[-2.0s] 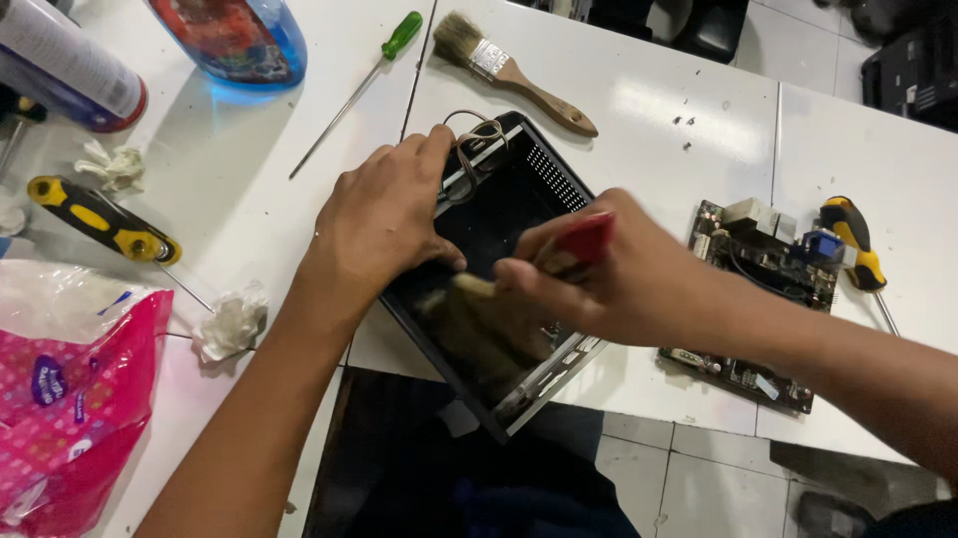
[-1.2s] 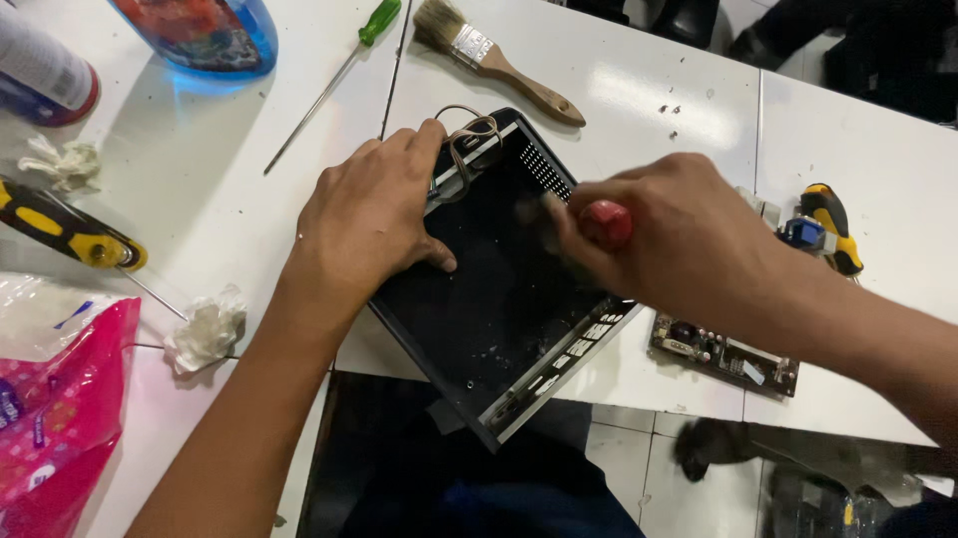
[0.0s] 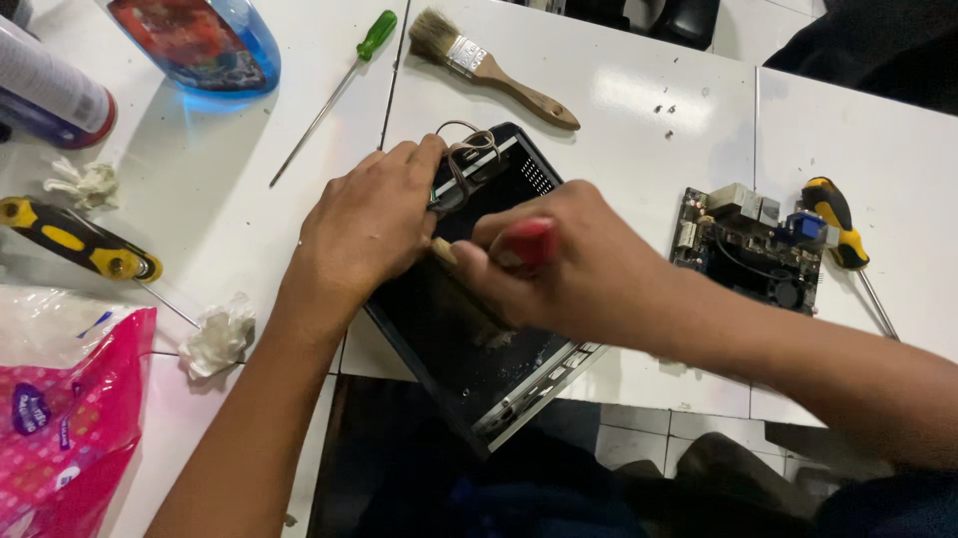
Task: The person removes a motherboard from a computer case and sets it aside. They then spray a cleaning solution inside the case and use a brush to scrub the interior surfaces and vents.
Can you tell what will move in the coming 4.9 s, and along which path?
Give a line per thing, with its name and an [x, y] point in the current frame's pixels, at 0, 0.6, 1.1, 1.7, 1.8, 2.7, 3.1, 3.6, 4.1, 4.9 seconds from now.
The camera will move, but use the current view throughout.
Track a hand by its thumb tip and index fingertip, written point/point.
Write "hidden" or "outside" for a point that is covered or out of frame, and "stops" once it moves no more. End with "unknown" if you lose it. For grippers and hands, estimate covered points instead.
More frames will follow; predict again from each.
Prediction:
black open computer case: [486, 291] [496, 287] [500, 290] [496, 253] [495, 258] [506, 261] [511, 257] [532, 263] [511, 273] [531, 275]
wide brush with red-tipped handle: [491, 266] [540, 214] [530, 192] [624, 158] [647, 165] [586, 211] [579, 173] [555, 193] [539, 263] [477, 272]
left hand: [419, 216]/[433, 168] [446, 243]/[430, 172] [424, 216]/[432, 176] [400, 298]/[336, 279] [396, 244]/[348, 212] [472, 161]/[514, 129] [482, 150]/[508, 134] [459, 185]/[470, 187] [481, 147]/[428, 161] [466, 170]/[486, 164]
right hand: [454, 264]/[478, 299] [515, 226]/[590, 258] [499, 199]/[561, 241] [625, 93]/[618, 130] [648, 94]/[640, 109] [566, 132]/[591, 188] [553, 142]/[607, 193] [540, 189]/[556, 198] [557, 297]/[544, 274] [477, 303]/[471, 276]

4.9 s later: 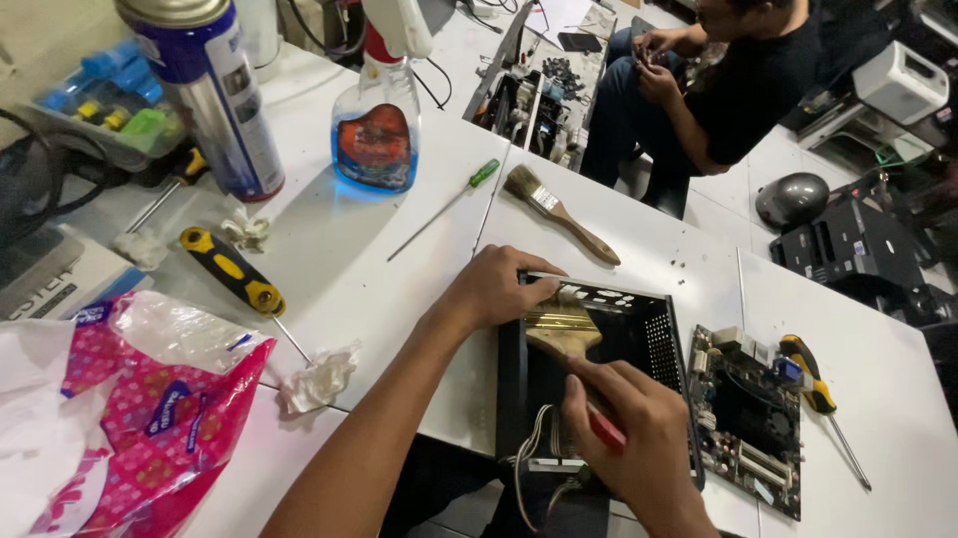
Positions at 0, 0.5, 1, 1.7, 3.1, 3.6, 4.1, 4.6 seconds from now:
wide brush with red-tipped handle: [572, 359] [576, 359] [586, 397] [637, 328] [652, 335] [655, 305] [655, 342] [639, 351]
left hand: [555, 283]/[562, 282] [538, 286]/[568, 281] [533, 282]/[565, 278] [533, 266]/[564, 262] [531, 279]/[562, 276] [530, 278]/[563, 277] [539, 270]/[572, 268] [531, 278]/[562, 273]
right hand: [571, 383]/[565, 362] [572, 383]/[565, 368] [586, 431]/[577, 418] [645, 337]/[629, 338] [653, 345]/[638, 356] [652, 287]/[660, 329] [649, 382]/[645, 346] [642, 406]/[624, 356]

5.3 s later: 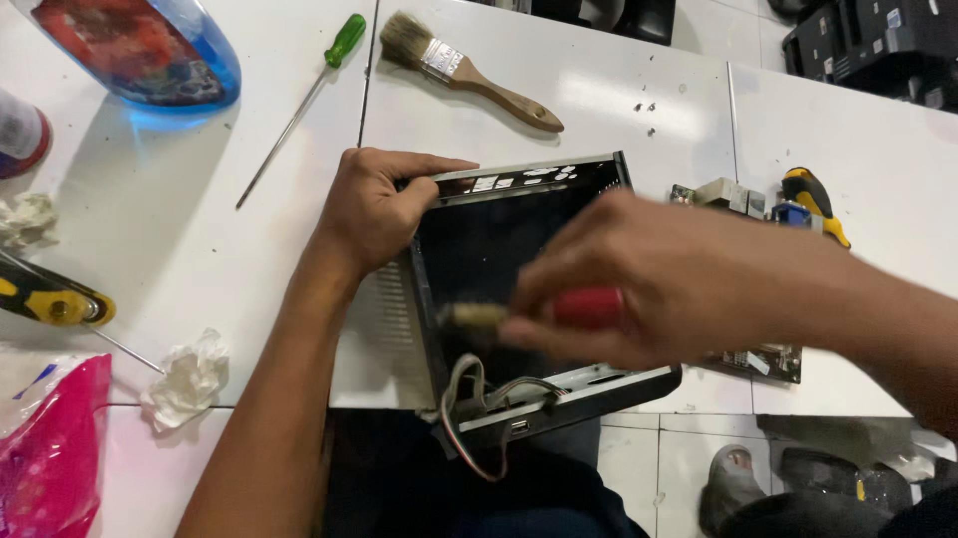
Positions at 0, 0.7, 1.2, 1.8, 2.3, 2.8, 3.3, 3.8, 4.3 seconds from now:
black open computer case: [531, 291] [523, 299] [531, 303] [524, 306] [513, 312] [518, 318] [532, 304] [528, 320] [534, 309]
wide brush with red-tipped handle: [521, 312] [517, 304] [532, 290] [542, 248] [554, 252] [561, 251] [538, 302] [658, 288] [687, 263]
left hand: [426, 187]/[473, 170] [427, 190]/[472, 180] [424, 188]/[471, 181] [430, 188]/[480, 164] [430, 203]/[476, 176] [420, 197]/[465, 182] [421, 200]/[470, 185] [423, 196]/[474, 184] [575, 456]/[580, 302]
right hand: [519, 350]/[510, 349] [507, 360]/[491, 321] [539, 247]/[533, 296] [552, 241]/[556, 254] [544, 257]/[557, 264] [539, 259]/[575, 280] [534, 307]/[549, 307] [643, 313]/[661, 298] [673, 318]/[672, 261]

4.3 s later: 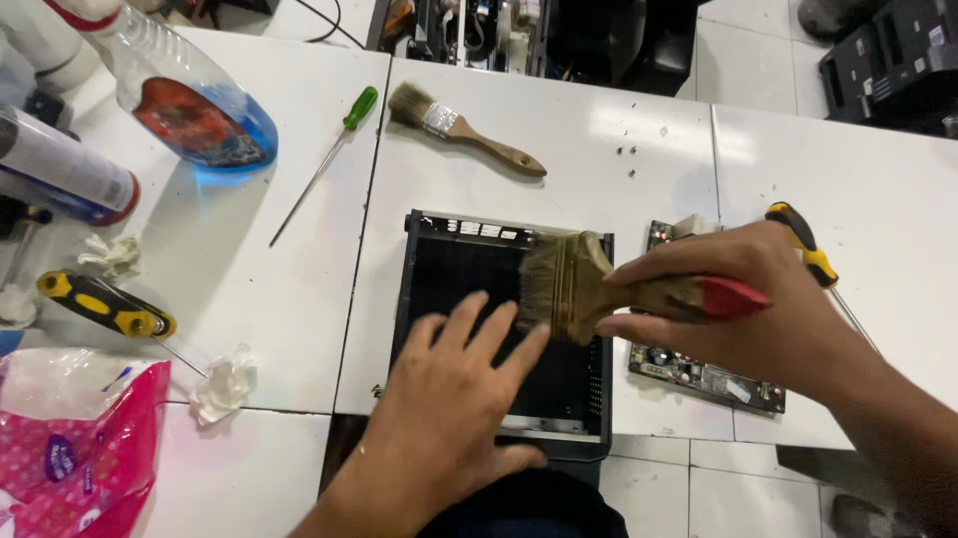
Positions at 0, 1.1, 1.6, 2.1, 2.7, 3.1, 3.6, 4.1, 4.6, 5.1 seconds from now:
black open computer case: [506, 332] [497, 343] [522, 360] [484, 356] [492, 348] [485, 349] [490, 347] [492, 348] [497, 335] [506, 333]
wide brush with red-tipped handle: [617, 293] [549, 360] [510, 342] [484, 333] [532, 299] [474, 303] [440, 299] [511, 262] [518, 269] [555, 240]
left hand: [542, 464]/[543, 326] [404, 295]/[413, 263] [375, 332]/[396, 285] [393, 329]/[389, 295] [386, 323]/[388, 258] [380, 324]/[380, 261] [373, 323]/[373, 260] [373, 311]/[367, 267] [439, 258]/[439, 230] [429, 259]/[435, 239]
right hand: [607, 340]/[604, 292] [549, 400]/[541, 366] [501, 364]/[493, 343] [485, 353]/[476, 338] [514, 332]/[516, 303] [466, 340]/[465, 316] [431, 315]/[430, 297] [494, 264]/[498, 254] [488, 269]/[515, 285] [538, 190]/[588, 249]

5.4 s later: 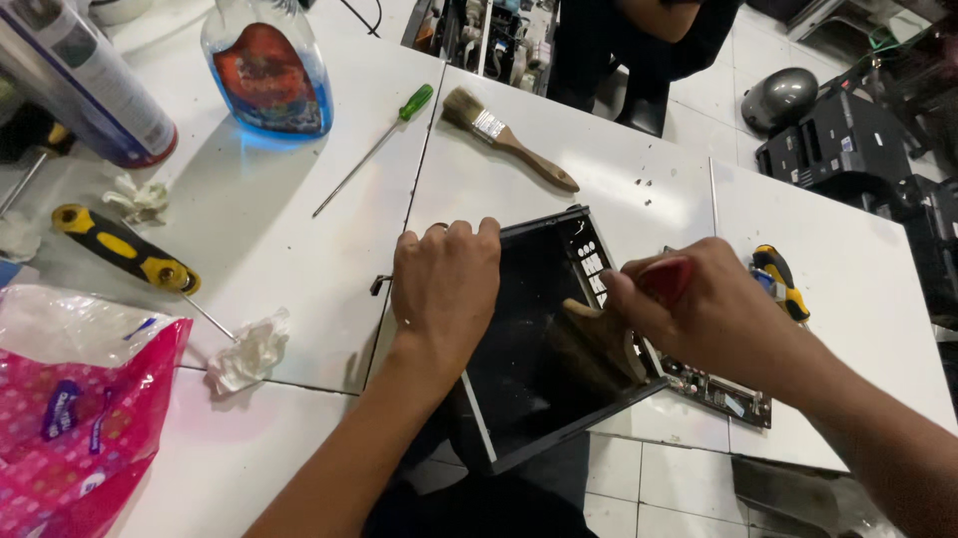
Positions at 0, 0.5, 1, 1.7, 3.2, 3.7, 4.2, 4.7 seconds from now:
black open computer case: [531, 338] [535, 350] [536, 353] [532, 344] [522, 371] [521, 374] [529, 371] [522, 376]
wide brush with red-tipped handle: [617, 321] [576, 325] [564, 306] [557, 342] [638, 390] [625, 386] [547, 333] [562, 374]
left hand: [461, 250]/[478, 261] [459, 260]/[479, 260] [486, 255]/[490, 245] [489, 255]/[492, 245] [482, 266]/[488, 251] [475, 267]/[492, 251] [457, 261]/[467, 274] [468, 258]/[474, 276]
right hand: [605, 285]/[627, 346] [573, 379]/[539, 340] [549, 315]/[542, 314] [571, 375]/[547, 350] [633, 412]/[667, 422] [616, 406]/[677, 387] [553, 329]/[601, 324] [567, 389]/[617, 378]

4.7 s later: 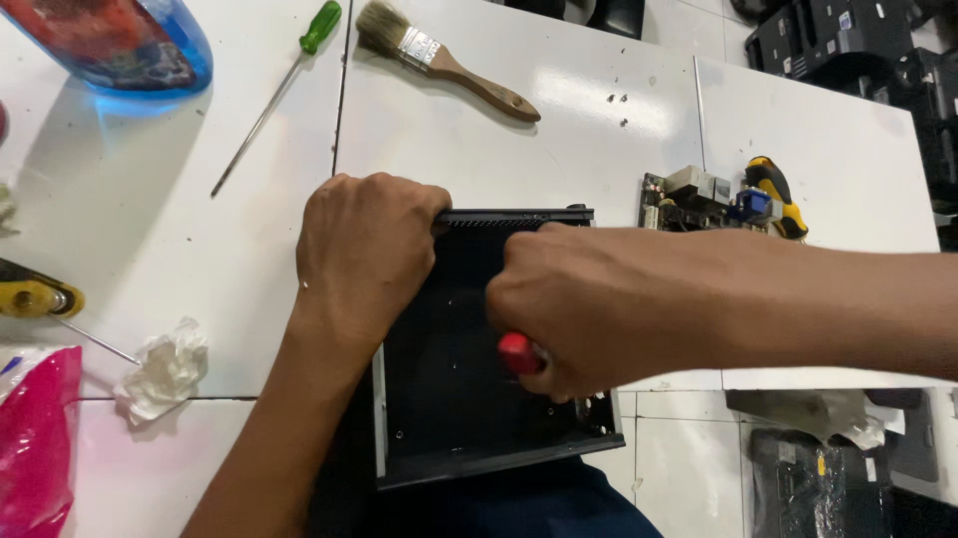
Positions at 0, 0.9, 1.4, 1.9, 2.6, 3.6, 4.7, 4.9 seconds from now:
black open computer case: [486, 347] [499, 323] [495, 323] [488, 323] [491, 318] [496, 320] [475, 251] [475, 248]
wide brush with red-tipped handle: [521, 354] [734, 238] [703, 266] [531, 312] [503, 274] [479, 363] [490, 252] [501, 364]
left hand: [406, 220]/[416, 240] [385, 215]/[406, 237] [387, 218]/[408, 236] [398, 215]/[406, 233] [393, 213]/[402, 232] [427, 219]/[432, 203] [409, 150]/[411, 149] [411, 149]/[413, 140]
right hand: [529, 370]/[584, 353] [765, 286]/[745, 280] [692, 318]/[667, 270] [568, 391]/[525, 354] [519, 340]/[493, 309] [516, 466]/[487, 419] [497, 326]/[474, 310] [515, 439]/[508, 423]

